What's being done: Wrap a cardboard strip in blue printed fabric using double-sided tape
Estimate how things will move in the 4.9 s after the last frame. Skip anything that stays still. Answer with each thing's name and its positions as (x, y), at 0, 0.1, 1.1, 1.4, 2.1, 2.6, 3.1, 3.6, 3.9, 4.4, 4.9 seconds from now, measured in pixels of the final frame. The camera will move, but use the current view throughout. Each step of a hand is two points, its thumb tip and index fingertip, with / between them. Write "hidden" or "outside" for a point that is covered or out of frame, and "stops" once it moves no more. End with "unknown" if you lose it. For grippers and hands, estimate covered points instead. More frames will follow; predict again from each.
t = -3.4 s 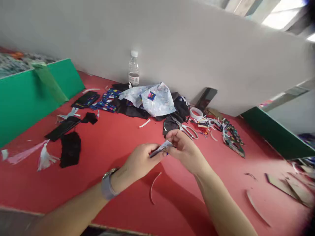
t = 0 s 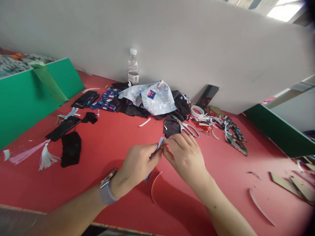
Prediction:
cardboard strip with blue printed fabric: (155, 155) (155, 155) (166, 145) (168, 145) (165, 147) (165, 148) (166, 149) (166, 149) (164, 148) stops
left hand: (162, 149)/(152, 160) (162, 149)/(151, 158) (173, 139)/(164, 147) (174, 139)/(166, 147) (173, 141)/(165, 149) (171, 142)/(164, 150) (170, 144)/(163, 152) (170, 143)/(164, 152) (169, 143)/(163, 152) (169, 143)/(163, 152) (169, 140)/(162, 148)
right hand: (166, 144)/(165, 145) (166, 144)/(164, 145) (181, 135)/(179, 138) (182, 135)/(181, 137) (180, 137)/(178, 139) (180, 138)/(177, 142) (178, 139)/(177, 143) (179, 140)/(177, 144) (179, 140)/(176, 143) (178, 140)/(175, 143) (178, 139)/(173, 141)

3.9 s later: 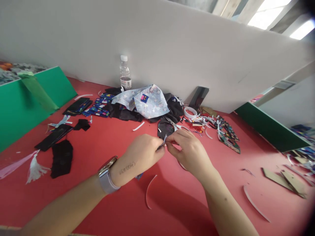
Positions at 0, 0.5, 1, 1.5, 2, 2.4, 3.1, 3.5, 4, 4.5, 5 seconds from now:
cardboard strip with blue printed fabric: (156, 151) (156, 152) (154, 151) (160, 149) (162, 150) (163, 149) (157, 151) stops
left hand: (161, 146)/(155, 155) (161, 146)/(154, 155) (161, 143)/(154, 152) (161, 144)/(156, 152) (159, 148)/(158, 153) (156, 153)/(157, 156) (160, 145)/(157, 153) stops

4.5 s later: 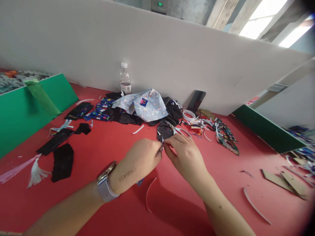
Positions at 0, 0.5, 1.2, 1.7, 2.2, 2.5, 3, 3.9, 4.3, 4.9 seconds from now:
right hand: (166, 144)/(163, 145) (167, 144)/(163, 146) (167, 144)/(163, 147) (166, 143)/(161, 144) (166, 143)/(163, 145) (168, 143)/(163, 145) (169, 145)/(165, 145) (170, 147)/(168, 151) (171, 145)/(167, 147) (168, 142)/(164, 143)

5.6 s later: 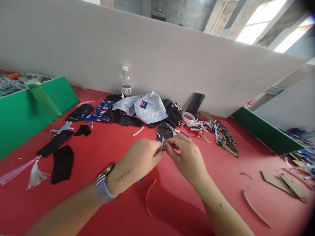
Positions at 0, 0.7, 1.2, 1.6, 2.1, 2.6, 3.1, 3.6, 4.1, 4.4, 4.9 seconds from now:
cardboard strip with blue printed fabric: (155, 154) (154, 155) (154, 154) (153, 156) (157, 152) (162, 150) (162, 150) (155, 154) (154, 153) (153, 155) (153, 156)
right hand: (167, 144)/(164, 147) (167, 143)/(164, 147) (168, 144)/(163, 148) (169, 142)/(164, 147) (170, 148)/(166, 148) (170, 148)/(167, 150) (171, 148)/(168, 151) (173, 148)/(170, 149) (171, 145)/(168, 146) stops

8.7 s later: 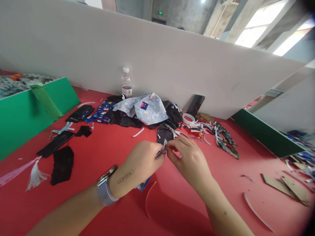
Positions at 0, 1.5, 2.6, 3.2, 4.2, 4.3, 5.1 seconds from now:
cardboard strip with blue printed fabric: (155, 159) (157, 157) (159, 154) (162, 152) (164, 150) (164, 150) (158, 153)
right hand: (170, 147)/(166, 150) (169, 148)/(166, 149) (170, 149)/(167, 150) (169, 147)/(168, 152) (171, 148)/(168, 150) (170, 148)/(168, 150) (174, 147)/(173, 150)

